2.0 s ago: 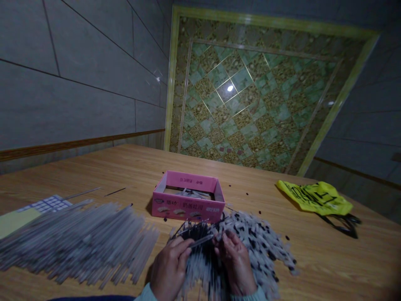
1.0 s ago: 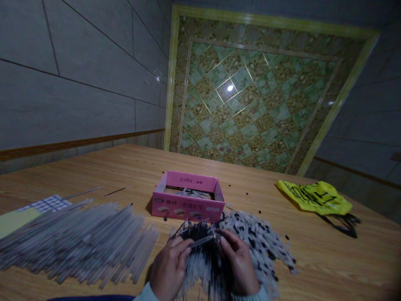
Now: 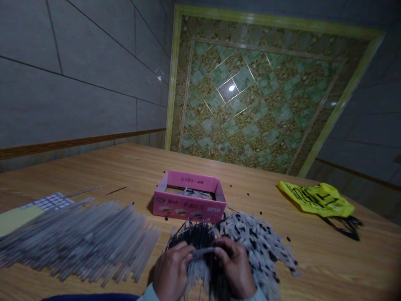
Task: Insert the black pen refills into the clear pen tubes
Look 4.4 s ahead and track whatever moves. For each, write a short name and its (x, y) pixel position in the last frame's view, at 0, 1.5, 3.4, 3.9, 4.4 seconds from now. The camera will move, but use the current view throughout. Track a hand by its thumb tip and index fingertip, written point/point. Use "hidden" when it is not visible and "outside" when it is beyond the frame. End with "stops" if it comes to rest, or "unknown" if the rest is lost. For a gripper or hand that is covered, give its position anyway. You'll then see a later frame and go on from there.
clear pen tube: (204, 251) hidden (212, 237) (200, 243) (182, 237)
left hand: (188, 254)/(198, 254) (201, 288)/(202, 283) unknown
right hand: (215, 248)/(212, 247) (158, 243)/(154, 246) (229, 245)/(229, 244) (217, 251)/(218, 250) (209, 250)/(207, 248)

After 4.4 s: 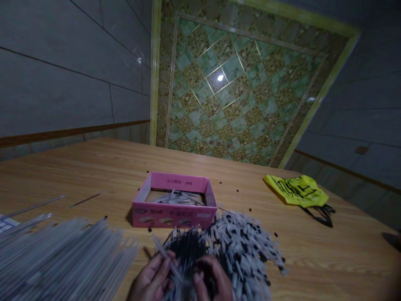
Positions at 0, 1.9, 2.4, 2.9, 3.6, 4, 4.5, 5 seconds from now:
clear pen tube: (167, 258) (151, 248) (154, 251) (169, 262) (167, 259) (168, 262) (168, 260) (165, 259)
left hand: (172, 260)/(173, 254) (152, 247)/(153, 246) (156, 248)/(156, 250) (171, 260)/(171, 263) (168, 261)/(167, 256) (170, 260)/(169, 258) (169, 258)/(168, 257) (168, 256)/(166, 257)

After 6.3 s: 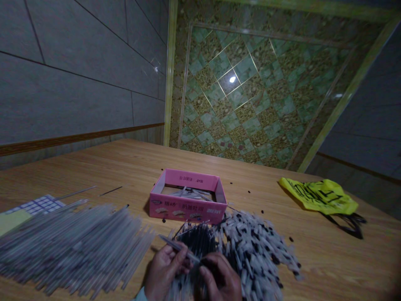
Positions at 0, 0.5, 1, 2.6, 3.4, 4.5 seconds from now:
clear pen tube: (180, 249) (182, 254) (183, 253) (183, 252) hidden (206, 262)
small black pen end cap: (200, 263) (203, 265) (201, 266) (195, 279) hidden hidden
right hand: (205, 267)/(203, 266) (204, 265)/(204, 268) (204, 267)/(203, 279) (231, 256)/(218, 242) (222, 251)/(218, 244) (219, 257)/(215, 260)

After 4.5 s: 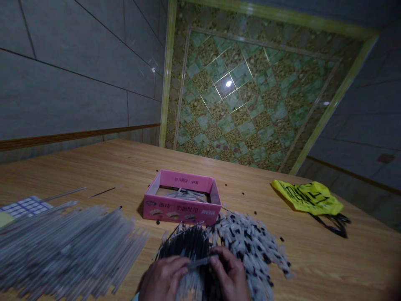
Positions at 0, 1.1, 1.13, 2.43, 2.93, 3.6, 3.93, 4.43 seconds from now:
clear pen tube: (200, 263) (196, 260) (196, 260) (205, 188) hidden hidden hidden hidden
black pen refill: hidden hidden hidden hidden (151, 266) (189, 231) hidden hidden
left hand: (186, 269)/(194, 265) (179, 264)/(190, 264) (179, 264)/(190, 264) (190, 278)/(196, 277) (196, 282)/(201, 267) (166, 247)/(170, 249) (143, 246)/(143, 246) (137, 252)/(138, 252)
right hand: (213, 257)/(209, 260) (212, 252)/(209, 248) (212, 252)/(209, 249) (223, 194)/(219, 192) (154, 246)/(150, 249) (207, 227)/(209, 221) (215, 251)/(219, 239) (216, 256)/(217, 240)

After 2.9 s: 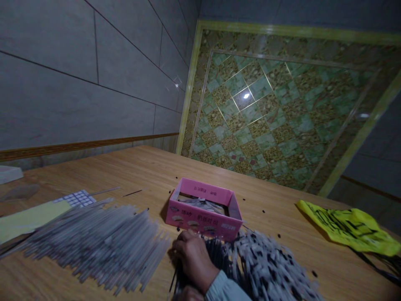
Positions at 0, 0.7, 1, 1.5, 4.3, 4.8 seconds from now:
black pen refill: (175, 273) (213, 243) hidden hidden hidden hidden
left hand: (218, 300)/(223, 285) (191, 255)/(194, 258) (167, 251)/(167, 250) (162, 256)/(162, 256) (198, 263)/(196, 260) (197, 265)/(196, 260)
right hand: (177, 252)/(174, 255) (233, 242)/(233, 236) (241, 270)/(242, 258) (242, 275)/(240, 258) (257, 272)/(253, 267) (247, 300)/(237, 287)

